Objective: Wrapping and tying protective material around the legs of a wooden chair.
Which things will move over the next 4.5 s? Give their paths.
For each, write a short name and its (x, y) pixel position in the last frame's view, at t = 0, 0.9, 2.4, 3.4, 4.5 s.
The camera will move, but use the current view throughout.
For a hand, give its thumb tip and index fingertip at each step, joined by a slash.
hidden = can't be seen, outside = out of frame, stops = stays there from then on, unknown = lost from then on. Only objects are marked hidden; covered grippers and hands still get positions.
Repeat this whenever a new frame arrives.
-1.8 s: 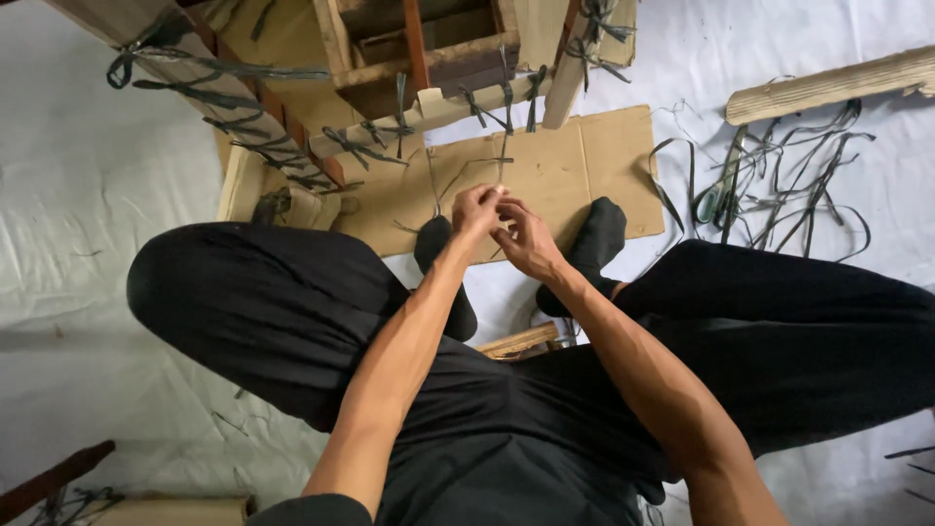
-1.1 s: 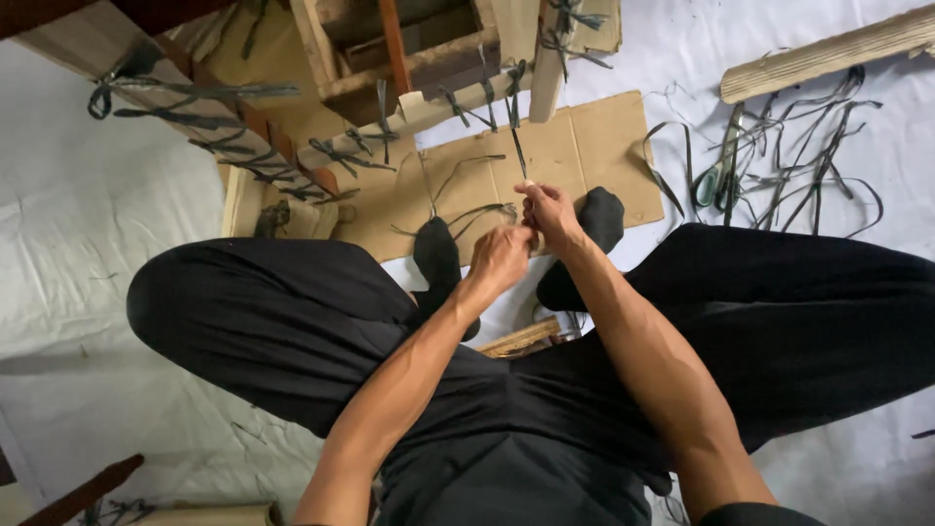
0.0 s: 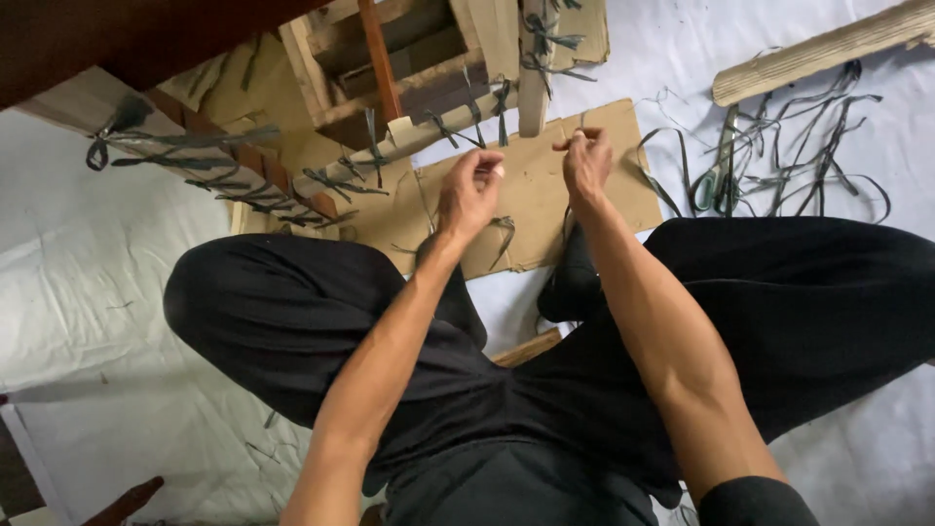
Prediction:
dark green tying strip: (573, 183) (554, 80) (523, 119) (503, 123) (526, 94)
left hand: (500, 169)/(498, 158) (523, 157)/(511, 156) (490, 136)/(492, 126) (504, 153)/(504, 144) (532, 99)/(521, 122)
right hand: (581, 131)/(578, 128) (537, 83)/(539, 88) (544, 120)/(528, 104) (517, 117)/(514, 98) (528, 111)/(531, 109)

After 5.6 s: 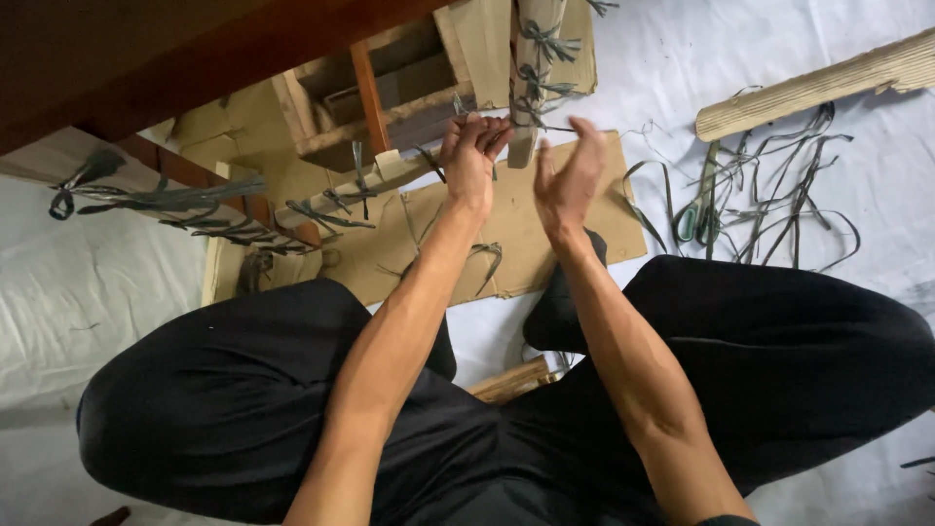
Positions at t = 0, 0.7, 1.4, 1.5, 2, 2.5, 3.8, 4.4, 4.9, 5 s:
dark green tying strip: (529, 126) (532, 131) (530, 142) (527, 142) (526, 147) (526, 151) (533, 139) (522, 133) stops
left hand: (477, 117)/(478, 122) (518, 129)/(508, 130) (520, 135)/(515, 140) (518, 137)/(518, 141) (518, 137)/(515, 142) (520, 139)/(514, 138) (520, 141)/(519, 141) (514, 188)/(510, 189) (463, 285)/(456, 270) (462, 286)/(454, 270)
right hand: (557, 133)/(586, 122) (543, 147)/(555, 159) (542, 157)/(534, 163) (533, 163)/(526, 168) (528, 161)/(518, 170) (520, 165)/(519, 174) (544, 137)/(529, 150) (573, 183)/(562, 189) (508, 247)/(506, 240) (493, 260)/(492, 254)

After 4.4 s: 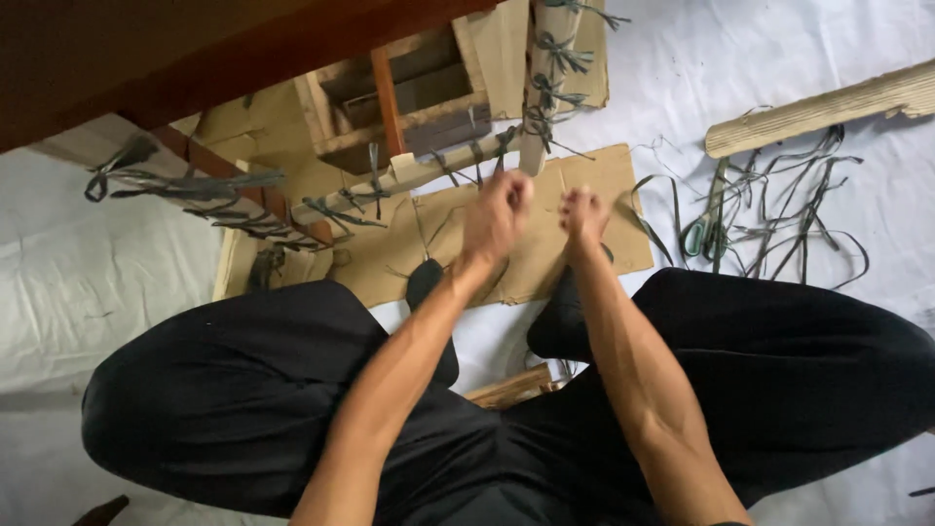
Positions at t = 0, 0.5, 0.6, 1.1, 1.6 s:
dark green tying strip: (501, 269) (501, 269) (501, 269) (478, 247) (483, 250)
left hand: (530, 186)/(525, 187) (473, 283)/(467, 268) (471, 285)/(465, 269) (465, 280)/(453, 258) (465, 223)/(476, 233)
right hand: (585, 186)/(574, 192) (519, 247)/(517, 240) (503, 259)/(502, 253) (502, 265)/(503, 241) (492, 248)/(491, 244)

